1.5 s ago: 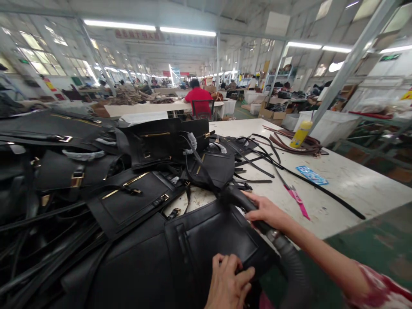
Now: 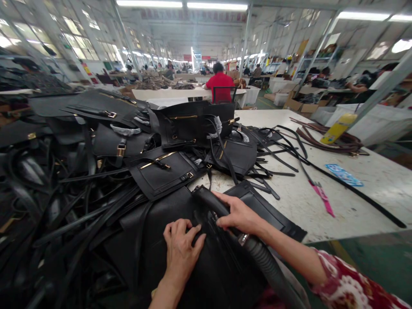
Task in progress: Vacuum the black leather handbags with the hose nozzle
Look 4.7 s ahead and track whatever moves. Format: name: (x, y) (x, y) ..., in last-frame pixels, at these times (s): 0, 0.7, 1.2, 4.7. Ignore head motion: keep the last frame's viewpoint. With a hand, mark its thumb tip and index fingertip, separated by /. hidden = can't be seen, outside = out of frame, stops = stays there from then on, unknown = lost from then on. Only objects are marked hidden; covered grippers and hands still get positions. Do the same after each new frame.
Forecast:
black vacuum hose nozzle: (212, 203) (257, 253) (266, 276) (258, 264)
black leather handbag with inner pocket: (203, 236) (210, 236) (212, 242) hidden
black leather handbag with gold zipper: (164, 173) (164, 173) (164, 173) (190, 214)
left hand: (201, 234)/(201, 227) (201, 234)/(196, 218) (203, 233)/(198, 219) (222, 242)/(223, 247)
right hand: (220, 228)/(208, 195) (289, 301)/(251, 239) outside/(255, 258) outside/(254, 254)

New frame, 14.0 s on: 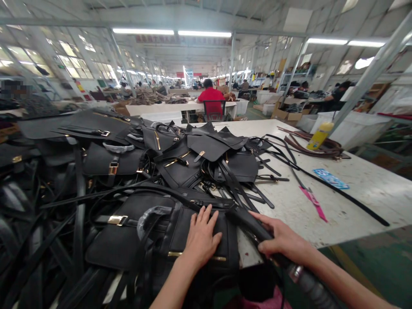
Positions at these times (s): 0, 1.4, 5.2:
black vacuum hose nozzle: (250, 223) (195, 207) hidden
black leather handbag with gold clasp: (167, 232) (172, 247) hidden
left hand: (219, 237)/(219, 218) (238, 257)/(235, 231) unknown
right hand: (264, 250)/(248, 213) (202, 218)/(194, 198) unknown

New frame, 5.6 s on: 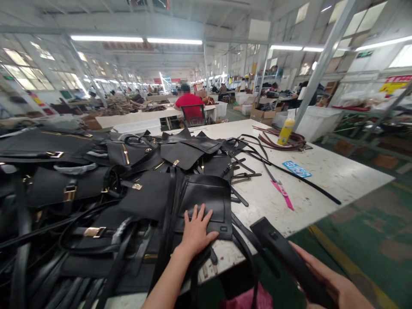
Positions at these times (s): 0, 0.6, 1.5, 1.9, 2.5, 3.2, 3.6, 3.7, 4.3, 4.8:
black vacuum hose nozzle: hidden (245, 233) (237, 181) (268, 233) (203, 201) (212, 222) (193, 266) (190, 278) (176, 262) (173, 300)
black leather handbag with gold clasp: (177, 204) (180, 206) (181, 214) (186, 235) (187, 243) (187, 249) (185, 246) stops
left hand: (216, 236)/(213, 212) (215, 248)/(213, 216) (211, 250)/(221, 243) (226, 284)/(230, 276) (225, 298)/(230, 302) (157, 250)/(163, 232) (154, 267)/(168, 238) (153, 268)/(168, 238) (150, 274)/(162, 241) (157, 279)/(162, 268)

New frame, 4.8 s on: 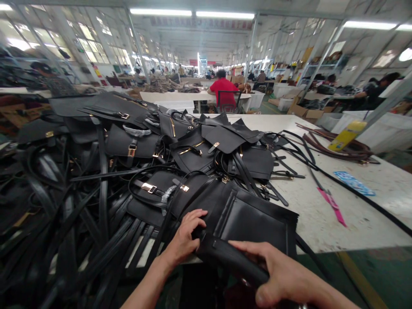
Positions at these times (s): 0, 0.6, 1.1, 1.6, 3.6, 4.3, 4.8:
black vacuum hose nozzle: (232, 259) (237, 260) (249, 233) (299, 236) hidden hidden hidden
black leather handbag with gold clasp: (225, 219) (228, 218) (228, 214) (232, 218) hidden (227, 119) (227, 119)
black leather handbag with gold clasp: (151, 199) (151, 199) (151, 199) (151, 199) (151, 199) (151, 199) (185, 214)
left hand: (202, 236)/(207, 230) (209, 231)/(211, 236) (212, 227)/(213, 229) (231, 186)/(229, 183) unknown
right hand: outside/(229, 246) (262, 303)/(235, 245) (268, 274)/(248, 223) (319, 275)/(297, 225) unknown

